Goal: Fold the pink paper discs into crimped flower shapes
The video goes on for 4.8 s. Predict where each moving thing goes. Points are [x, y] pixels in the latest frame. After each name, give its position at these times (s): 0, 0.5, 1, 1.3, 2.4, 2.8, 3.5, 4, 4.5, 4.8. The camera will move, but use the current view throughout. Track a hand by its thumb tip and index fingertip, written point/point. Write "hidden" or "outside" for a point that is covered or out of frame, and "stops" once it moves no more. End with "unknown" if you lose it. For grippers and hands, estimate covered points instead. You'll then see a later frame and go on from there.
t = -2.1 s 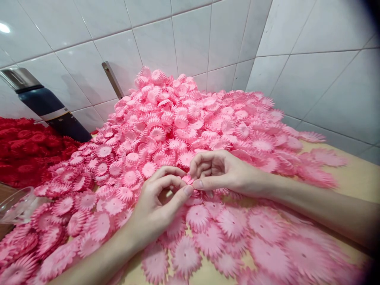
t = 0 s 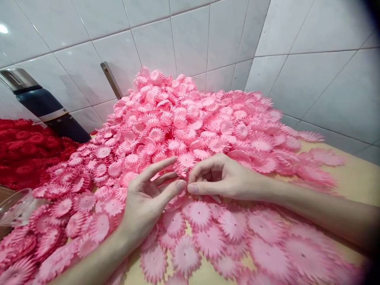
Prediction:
stack of pink paper discs: [182, 186] [187, 180] [189, 185] stops
left hand: [183, 181]/[175, 160] [190, 187]/[189, 171] [194, 194]/[192, 175] [195, 195]/[194, 177] [196, 198]/[197, 179] [197, 199]/[198, 181] [197, 200]/[198, 179] [197, 198]/[197, 180] [197, 198]/[198, 178] [196, 198]/[195, 177]
right hand: [189, 200]/[190, 194] [195, 181]/[195, 182] [198, 191]/[194, 183] [198, 193]/[194, 185] [198, 193]/[194, 186] [198, 194]/[194, 187] [199, 194]/[194, 187] [199, 196]/[197, 188] [196, 194]/[196, 186] [196, 196]/[193, 185]

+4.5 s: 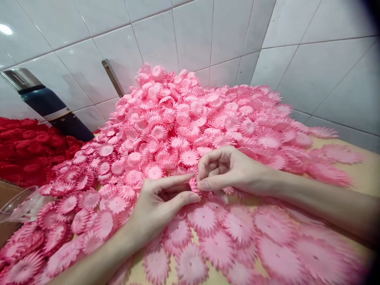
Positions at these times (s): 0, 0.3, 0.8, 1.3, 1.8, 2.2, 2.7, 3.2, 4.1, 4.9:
stack of pink paper discs: [194, 184] [192, 184] [194, 181] [192, 180] [191, 179] stops
left hand: [201, 196]/[202, 176] [200, 196]/[199, 175] [198, 193]/[194, 170] [189, 183]/[188, 176] [188, 183]/[187, 172] [196, 190]/[194, 178] [194, 189]/[191, 175] [195, 193]/[185, 183] [190, 182]/[191, 186] [191, 181]/[192, 187]
right hand: [200, 192]/[200, 184] [200, 195]/[197, 184] [197, 186]/[199, 179] [196, 183]/[197, 174] [197, 183]/[193, 173] [196, 181]/[189, 171] [196, 179]/[189, 169] [194, 185]/[201, 184] [195, 193]/[192, 190] [195, 193]/[192, 189]

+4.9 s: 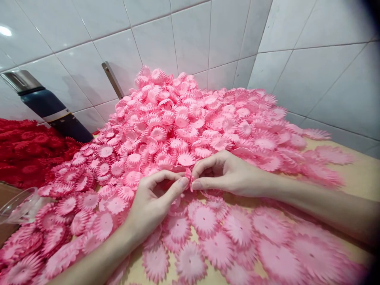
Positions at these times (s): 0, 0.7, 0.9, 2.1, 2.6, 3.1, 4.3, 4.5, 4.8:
stack of pink paper discs: [188, 179] [187, 180] [188, 180] [186, 183] [186, 183] [169, 167] [189, 177] stops
left hand: [190, 182]/[190, 187] [188, 181]/[189, 188] [195, 188]/[190, 190] [187, 177]/[187, 186] [187, 178]/[187, 185] [166, 166]/[168, 170] [187, 184]/[193, 185] stops
right hand: [193, 193]/[190, 190] [194, 195]/[189, 192] [195, 198]/[192, 198] [193, 193]/[194, 191] [192, 190]/[194, 192] [208, 167]/[225, 175] [193, 184]/[193, 186] [193, 186]/[193, 186] [194, 183]/[194, 187]

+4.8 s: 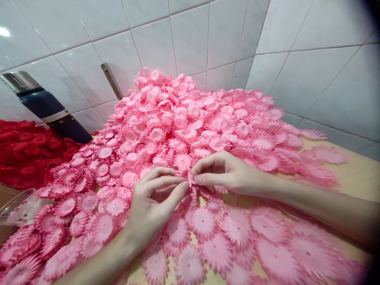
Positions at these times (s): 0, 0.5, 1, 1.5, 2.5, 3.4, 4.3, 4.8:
stack of pink paper discs: [189, 178] [189, 182] [187, 183] [188, 185] [173, 166] [172, 166] [187, 177] [188, 178]
pink paper disc: hidden hidden hidden hidden hidden [205, 171] [196, 182] [202, 180]
left hand: [188, 186]/[192, 184] [192, 191]/[193, 186] [186, 182]/[188, 188] [188, 184]/[190, 191] [169, 168]/[171, 170] [170, 170]/[173, 165] [188, 183]/[184, 172] [189, 183]/[183, 173]
right hand: [192, 183]/[192, 187] [192, 194]/[193, 191] [194, 195]/[193, 192] [194, 200]/[194, 195] [204, 173]/[229, 185] [204, 173]/[217, 177] [192, 194]/[194, 187] [190, 196]/[194, 189]

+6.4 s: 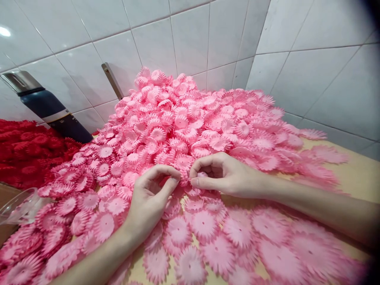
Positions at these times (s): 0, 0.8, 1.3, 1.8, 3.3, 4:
stack of pink paper discs: [184, 177] [187, 182] [186, 181] [177, 172] [184, 176] [187, 178]
pink paper disc: [202, 177] [202, 178] [202, 176] [201, 168] hidden hidden
left hand: [180, 176]/[181, 177] [187, 182]/[189, 184] [187, 181]/[188, 186] [168, 171]/[169, 173] [184, 179]/[188, 178] [188, 184]/[193, 182]
right hand: [191, 186]/[193, 188] [193, 192]/[191, 188] [194, 188]/[196, 187] [209, 169]/[217, 173] [192, 190]/[194, 182] [190, 188]/[191, 185]

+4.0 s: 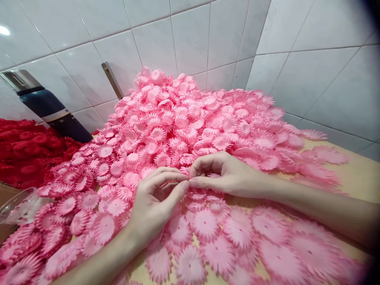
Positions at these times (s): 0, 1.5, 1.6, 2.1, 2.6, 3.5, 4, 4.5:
stack of pink paper discs: [187, 178] [186, 170] [186, 170] [184, 169] [185, 174] [186, 176] [185, 176] [165, 167]
left hand: [189, 184]/[194, 182] [182, 179]/[185, 176] [181, 180]/[185, 177] [179, 176]/[177, 175] [175, 181]/[178, 180] [186, 181]/[183, 179] [188, 181]/[189, 183] [163, 166]/[164, 167]
right hand: [190, 187]/[191, 185] [192, 184]/[196, 166] [192, 183]/[195, 163] [190, 170]/[209, 179] [192, 180]/[191, 169] [193, 188]/[193, 186] [192, 184]/[196, 185] [197, 175]/[213, 180]

